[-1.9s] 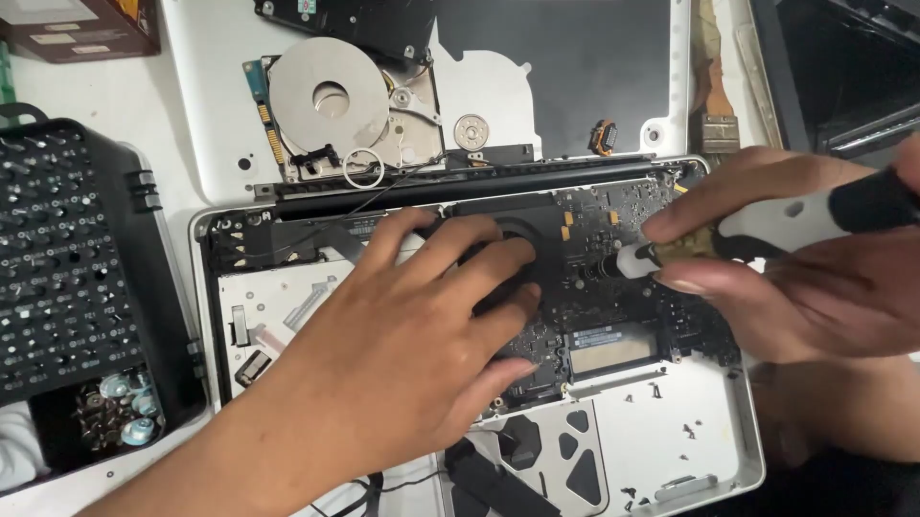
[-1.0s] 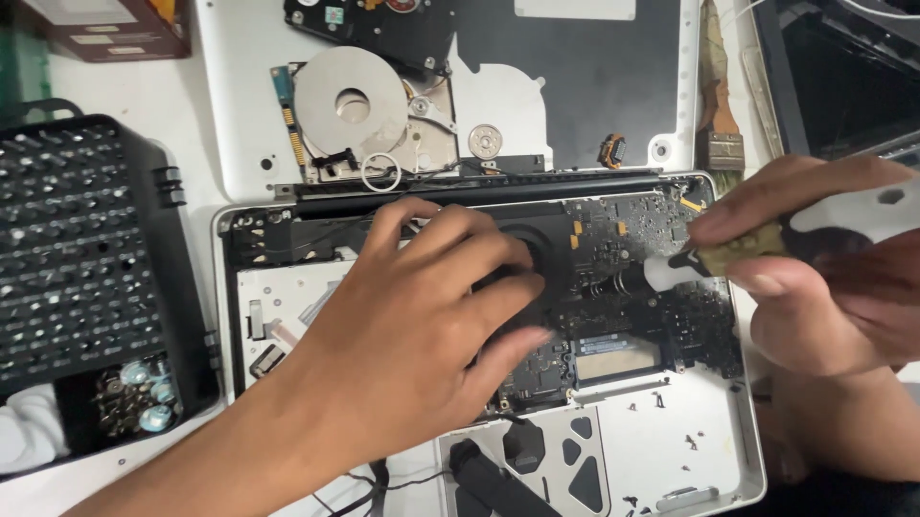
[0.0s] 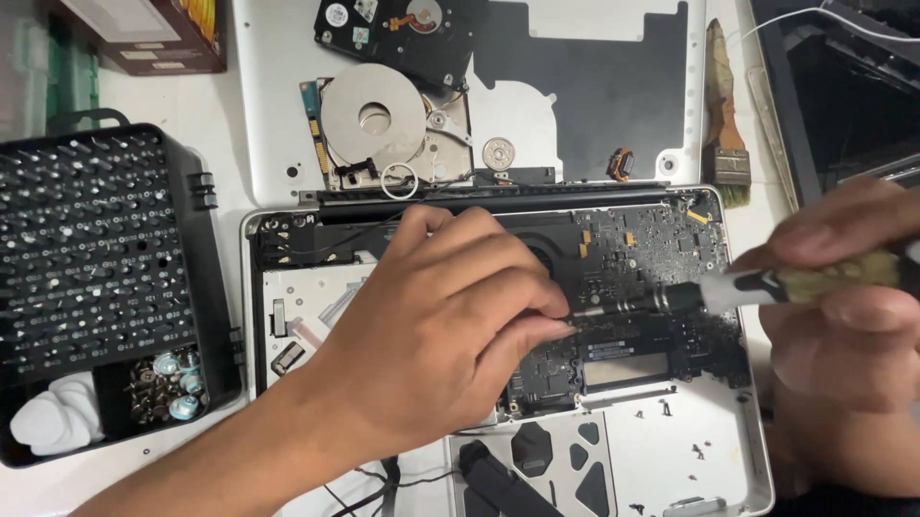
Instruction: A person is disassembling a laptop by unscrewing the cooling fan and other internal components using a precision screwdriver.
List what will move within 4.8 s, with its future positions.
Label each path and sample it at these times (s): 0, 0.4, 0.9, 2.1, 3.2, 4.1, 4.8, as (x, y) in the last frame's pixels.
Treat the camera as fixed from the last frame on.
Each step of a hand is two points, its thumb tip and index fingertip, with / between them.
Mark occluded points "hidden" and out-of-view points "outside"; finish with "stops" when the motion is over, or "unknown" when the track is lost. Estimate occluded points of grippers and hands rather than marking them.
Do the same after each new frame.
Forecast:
precision screwdriver with taped grey and black handle: (798, 283) (822, 321) (819, 332) (784, 353) (798, 375) (794, 313) (813, 236)
left hand: (571, 321)/(548, 317) (586, 350)/(581, 333) (589, 338)/(578, 329) (552, 273)/(542, 324) (565, 282)/(549, 326) (559, 286)/(547, 332) (539, 260)/(556, 268)
right hand: (837, 253)/(801, 270) (897, 335)/(865, 356) (907, 348)/(917, 338) (805, 323)/(747, 383) (832, 347)/(835, 461) (806, 333)/(830, 308) (846, 245)/(871, 232)

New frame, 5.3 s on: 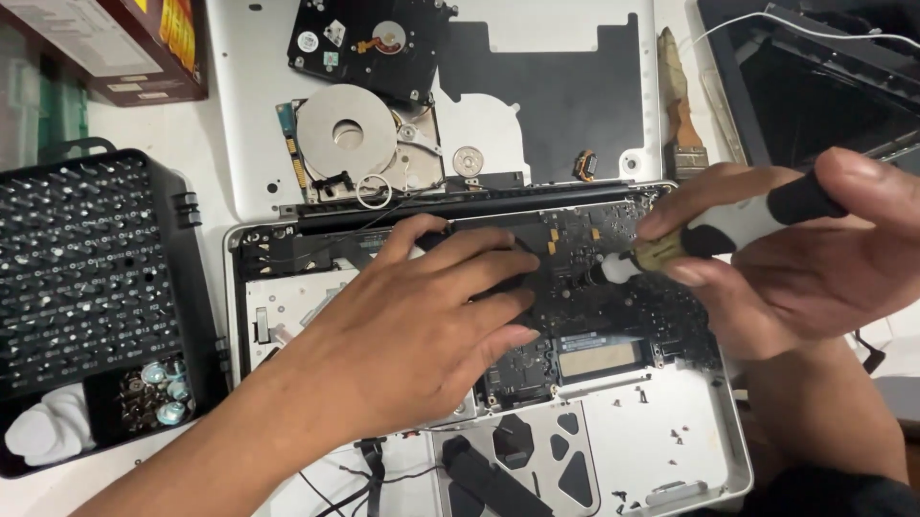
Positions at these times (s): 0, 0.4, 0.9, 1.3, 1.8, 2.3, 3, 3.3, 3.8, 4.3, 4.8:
precision screwdriver with taped grey and black handle: (697, 240) (690, 241) (663, 255) (650, 254) (656, 264) (630, 262) (635, 256) (845, 246) (762, 413) (841, 323) (718, 126)
left hand: (526, 347)/(528, 308) (527, 341)/(524, 312) (529, 338)/(521, 316) (526, 337)/(525, 315) (524, 338)/(524, 317) (524, 335)/(521, 320) (524, 336)/(523, 325) (532, 360)/(530, 318) (545, 439)/(558, 320) (551, 448)/(546, 290) (561, 440)/(560, 292)
right hand: (679, 256)/(822, 189) (671, 251)/(807, 186) (632, 266)/(785, 187) (598, 273)/(792, 193) (623, 274)/(786, 225) (602, 268)/(749, 215) (587, 257)/(811, 211) (822, 248)/(897, 220) (821, 427)/(749, 406) (873, 316)/(864, 335) (771, 56)/outside

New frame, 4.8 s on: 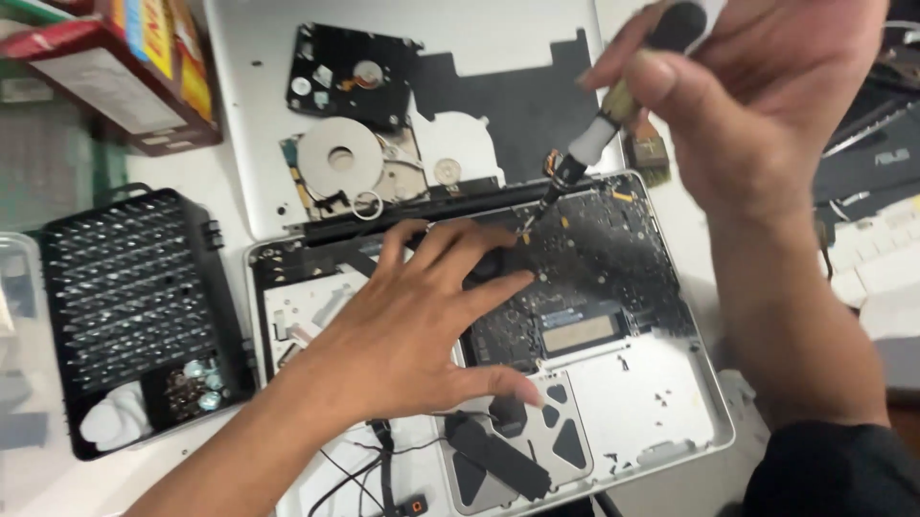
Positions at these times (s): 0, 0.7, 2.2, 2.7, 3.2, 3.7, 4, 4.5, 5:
precision screwdriver with taped grey and black handle: (615, 109) (626, 128) (619, 166) (556, 184) (577, 181) (582, 172) (628, 125) (681, 98) (667, 108)
left hand: (539, 394)/(533, 270) (509, 272)/(494, 270) (497, 269)/(483, 282) (482, 255)/(454, 277) (473, 246)/(445, 274) (489, 249)/(456, 272) (508, 289)/(484, 224) (482, 268)/(479, 216) (438, 248)/(474, 229)
right hand: (637, 52)/outside (640, 113)/outside (625, 157)/(733, 33) (555, 219)/(577, 254) (514, 190)/(765, 115) (528, 185)/(691, 113) (611, 130)/(612, 114) (710, 79)/(682, 92) (683, 91)/(673, 102)

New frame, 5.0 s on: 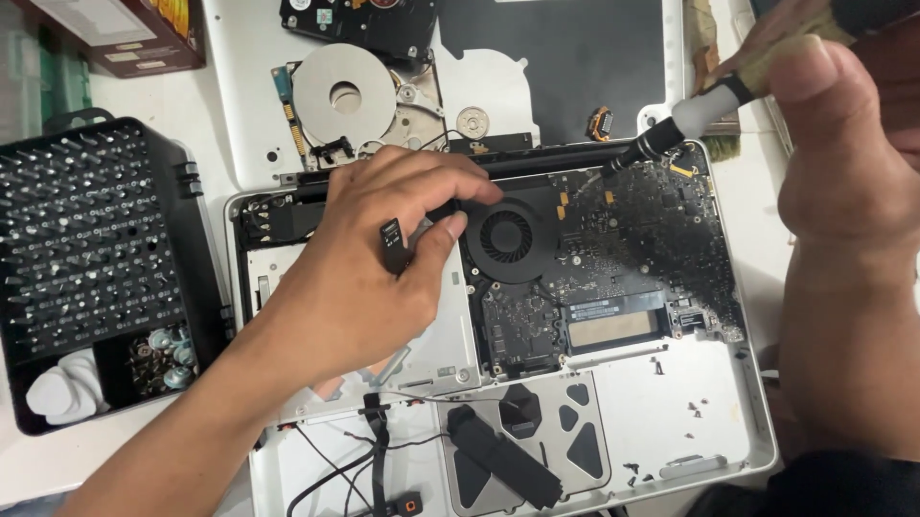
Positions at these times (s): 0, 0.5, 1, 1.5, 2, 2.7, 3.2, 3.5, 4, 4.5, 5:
precision screwdriver with taped grey and black handle: (762, 72) (698, 146) (621, 206) (609, 213) (569, 248) (550, 245) (536, 275) (546, 256) (520, 262) (549, 261) (566, 247)
left hand: (451, 229)/(498, 209) (447, 266)/(502, 228) (431, 291)/(488, 239) (433, 289)/(486, 240) (437, 291)/(489, 244) (473, 291)/(492, 251) (443, 301)/(487, 255) (469, 287)/(486, 252) (452, 288)/(492, 247) (466, 285)/(500, 250) (441, 272)/(490, 240)
right hand: (794, 50)/(768, 64) (700, 157)/(717, 81) (605, 230)/(731, 100) (592, 233)/(711, 126) (559, 283)/(654, 162) (531, 276)/(614, 164) (515, 307)/(597, 235) (537, 294)/(613, 204) (521, 267)/(558, 194) (549, 252)/(662, 169) (557, 239)/(706, 168)

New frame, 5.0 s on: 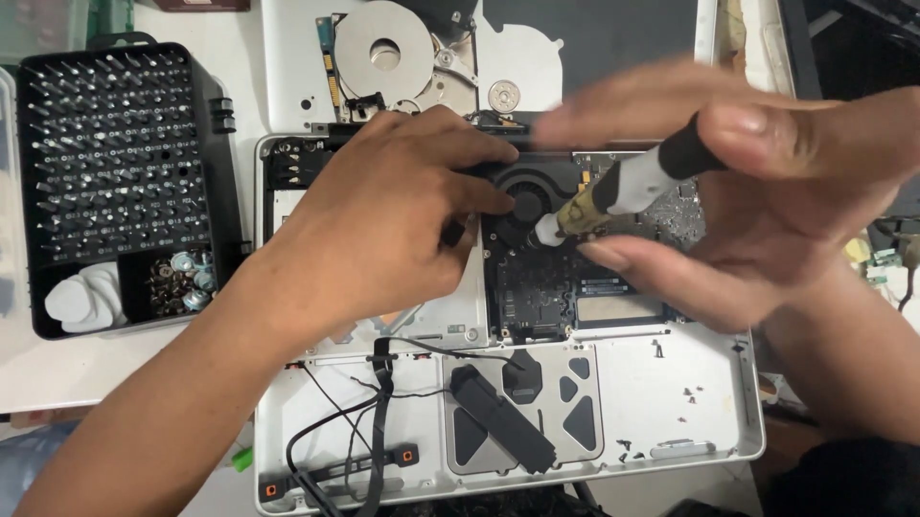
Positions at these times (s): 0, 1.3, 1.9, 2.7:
precision screwdriver with taped grey and black handle: (607, 197) (596, 201) (583, 191) (557, 188)
left hand: (465, 233)/(514, 209) (467, 235)/(510, 215) (467, 227)/(503, 227) (464, 216)/(499, 219)
right hand: (588, 203)/(774, 94) (604, 272)/(539, 235) (553, 239)/(554, 138) (504, 214)/(646, 87)

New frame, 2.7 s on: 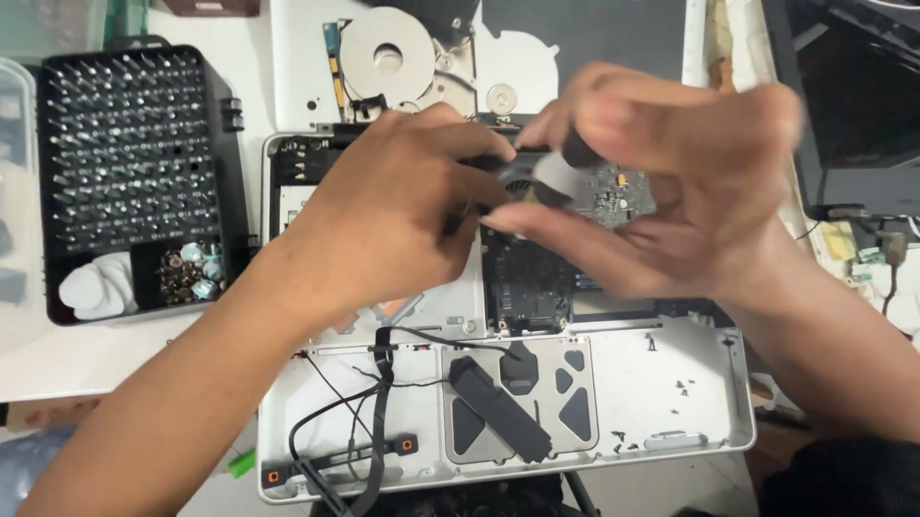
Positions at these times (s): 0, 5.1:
left hand: (466, 212)/(499, 216) (456, 190)/(486, 170)

